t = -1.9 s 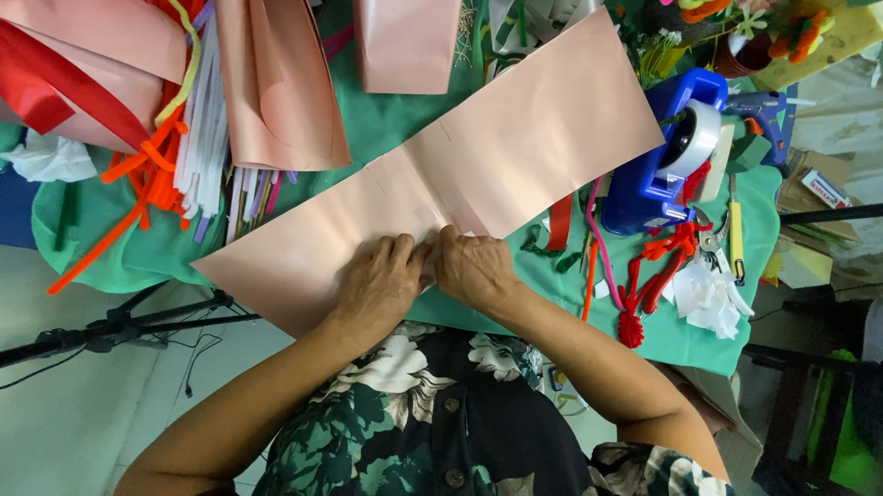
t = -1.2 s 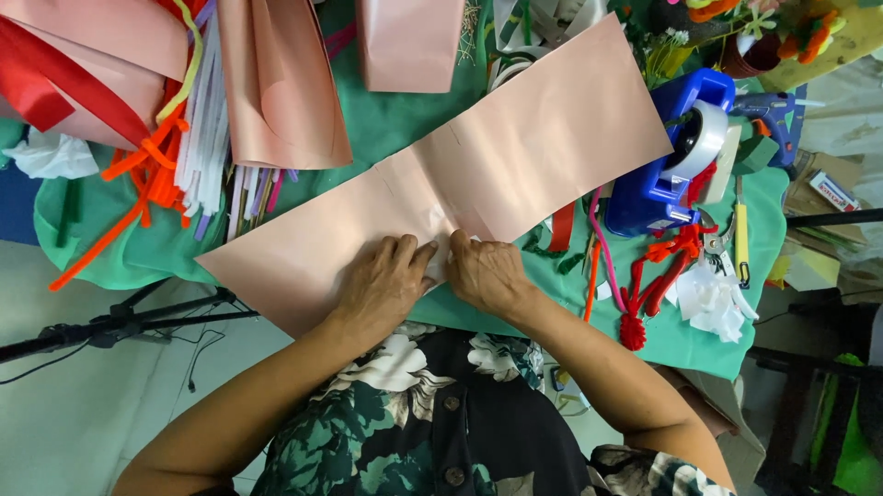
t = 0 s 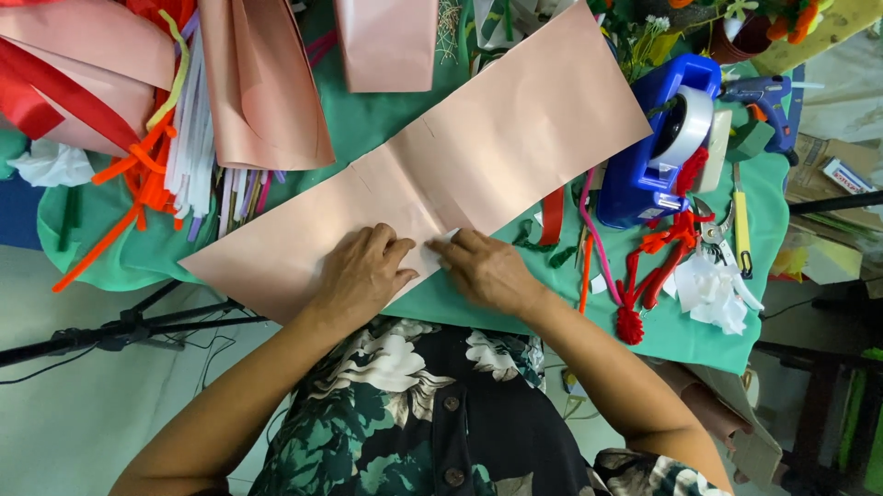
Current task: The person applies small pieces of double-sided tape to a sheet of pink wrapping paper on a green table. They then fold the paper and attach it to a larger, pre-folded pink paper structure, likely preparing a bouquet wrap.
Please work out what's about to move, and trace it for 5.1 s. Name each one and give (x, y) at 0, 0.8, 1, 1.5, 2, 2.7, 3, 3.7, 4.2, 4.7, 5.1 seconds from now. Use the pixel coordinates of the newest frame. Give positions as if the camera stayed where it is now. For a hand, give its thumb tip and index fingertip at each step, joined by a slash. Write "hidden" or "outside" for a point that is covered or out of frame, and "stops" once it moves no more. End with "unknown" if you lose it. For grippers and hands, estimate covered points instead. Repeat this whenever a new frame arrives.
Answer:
long pink wrapping paper strip: (418, 189) (412, 185) (417, 183) (412, 184) (410, 178) (406, 178) (404, 178) (407, 181) (404, 182) (407, 186) (405, 189)
left hand: (410, 271)/(409, 246) (453, 239)/(452, 228) (454, 250)/(448, 227) (451, 248)/(446, 230) (449, 233)/(443, 232) (445, 237)/(437, 235) (437, 242)/(431, 239) (429, 245)/(429, 241) (432, 245)/(427, 245) stops
right hand: (450, 261)/(432, 248) (483, 223)/(479, 215) (499, 222)/(497, 219) (476, 217)/(474, 230) (466, 208)/(483, 232) (458, 230)/(456, 235) (453, 236)/(448, 239) (447, 238)/(439, 242) (446, 236)/(440, 244) (439, 241)/(438, 244) (441, 244)/(437, 251)

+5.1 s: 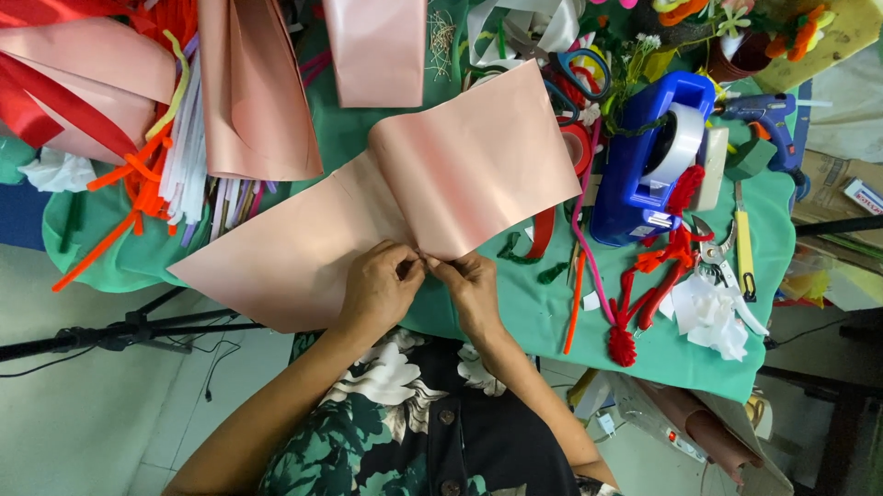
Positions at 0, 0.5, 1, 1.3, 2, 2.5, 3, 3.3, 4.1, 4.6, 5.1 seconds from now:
long pink wrapping paper strip: (393, 201) (397, 199) (398, 201) (399, 201) (396, 204) (398, 208) (403, 208) (400, 215) (424, 203) stops
small white tape backing piece: hidden hidden hidden (424, 261) (427, 259) (419, 258) (353, 273) (351, 286) (368, 259) (365, 248) (488, 311)
left hand: (420, 262)/(417, 263) (420, 260)/(415, 264) (418, 263)/(417, 262) (417, 263)/(419, 260) (419, 262)/(417, 262) (411, 266)/(409, 266) (339, 285)/(342, 280) (340, 293)/(343, 289) (346, 264)/(350, 258) (342, 258)/(346, 248) (459, 314)/(470, 307)
right hand: (427, 256)/(422, 264) (424, 255)/(423, 266) (428, 253)/(426, 266) (428, 254)/(429, 262) (434, 254)/(435, 260) (453, 247)/(450, 255) (469, 242)/(466, 241) (528, 211)/(519, 198) (630, 193)/(634, 192) (623, 188)/(660, 140) (494, 318)/(483, 307)

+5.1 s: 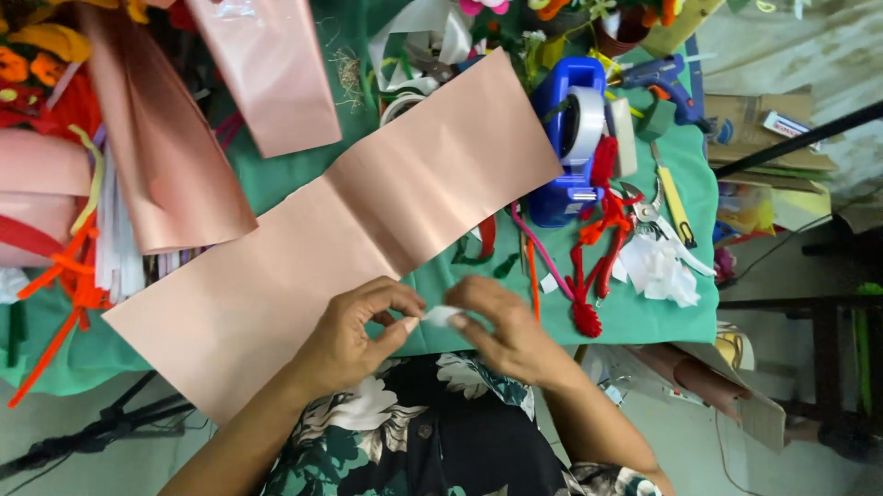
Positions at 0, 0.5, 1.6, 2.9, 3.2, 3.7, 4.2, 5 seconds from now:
long pink wrapping paper strip: (362, 225) (362, 225) (362, 225) (362, 225) (362, 225) (353, 258) (376, 244) (316, 262)
small white tape backing piece: (441, 317) (664, 255) hidden hidden hidden hidden hidden hidden
bouquet wrapped in pink paper: (273, 72) (273, 72) (259, 64) (220, 175) (302, 170) (564, 178) (646, 215) (561, 158)
left hand: (414, 326)/(423, 318) (255, 128)/(203, 78) (273, 77)/(259, 46) (291, 245)/(257, 201) (361, 241)/(334, 189) (335, 241)/(321, 196) (323, 200)/(314, 178) (248, 258)/(232, 215)
right hand: (449, 322)/(436, 314) (663, 256)/(678, 231) (516, 216)/(517, 189) (462, 196)/(425, 172) (393, 235)/(375, 177) (502, 233)/(480, 205) (533, 246)/(499, 210) (504, 239)/(461, 195)

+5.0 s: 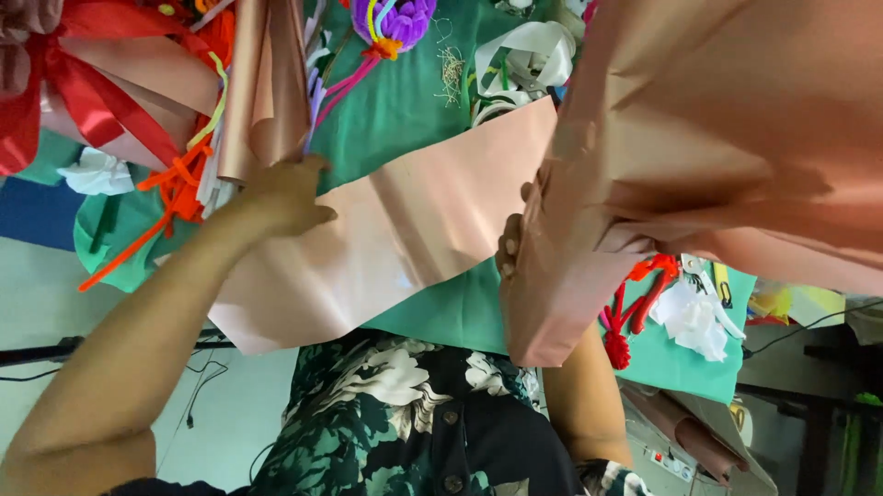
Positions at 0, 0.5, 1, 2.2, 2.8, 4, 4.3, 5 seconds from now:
long pink wrapping paper strip: (393, 231) (321, 234) (321, 234) (379, 250) (383, 257) (395, 262) (392, 257) (389, 247)
bouquet wrapped in pink paper: (662, 186) (574, 139) (566, 139) (539, 120) (530, 128) (543, 118) (544, 118) (511, 121)
left hand: (331, 213)/(324, 171) (505, 232)/(430, 80) (503, 216)/(437, 72) (314, 252)/(314, 215) (268, 192)/(339, 218) (418, 200)/(425, 204) (407, 190)/(414, 182) (365, 201)/(371, 198)
right hand: (573, 251)/(541, 202) (540, 242)/(512, 197) (525, 259)/(497, 212) (554, 205)/(562, 183) (551, 250)/(560, 226) (520, 256)/(525, 229) (521, 275)/(524, 248) (519, 274)/(509, 246)

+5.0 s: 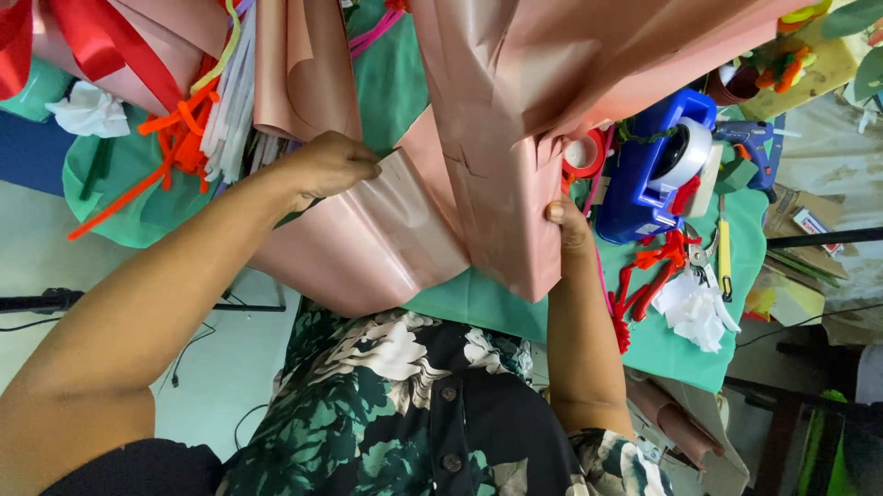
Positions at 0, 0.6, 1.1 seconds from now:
long pink wrapping paper strip: (397, 227) (385, 242) (381, 252)
bouquet wrapped in pink paper: (531, 103) (477, 101) (468, 107)
right hand: (525, 263)/(516, 234) (520, 223)/(489, 186) (511, 220)/(473, 179)

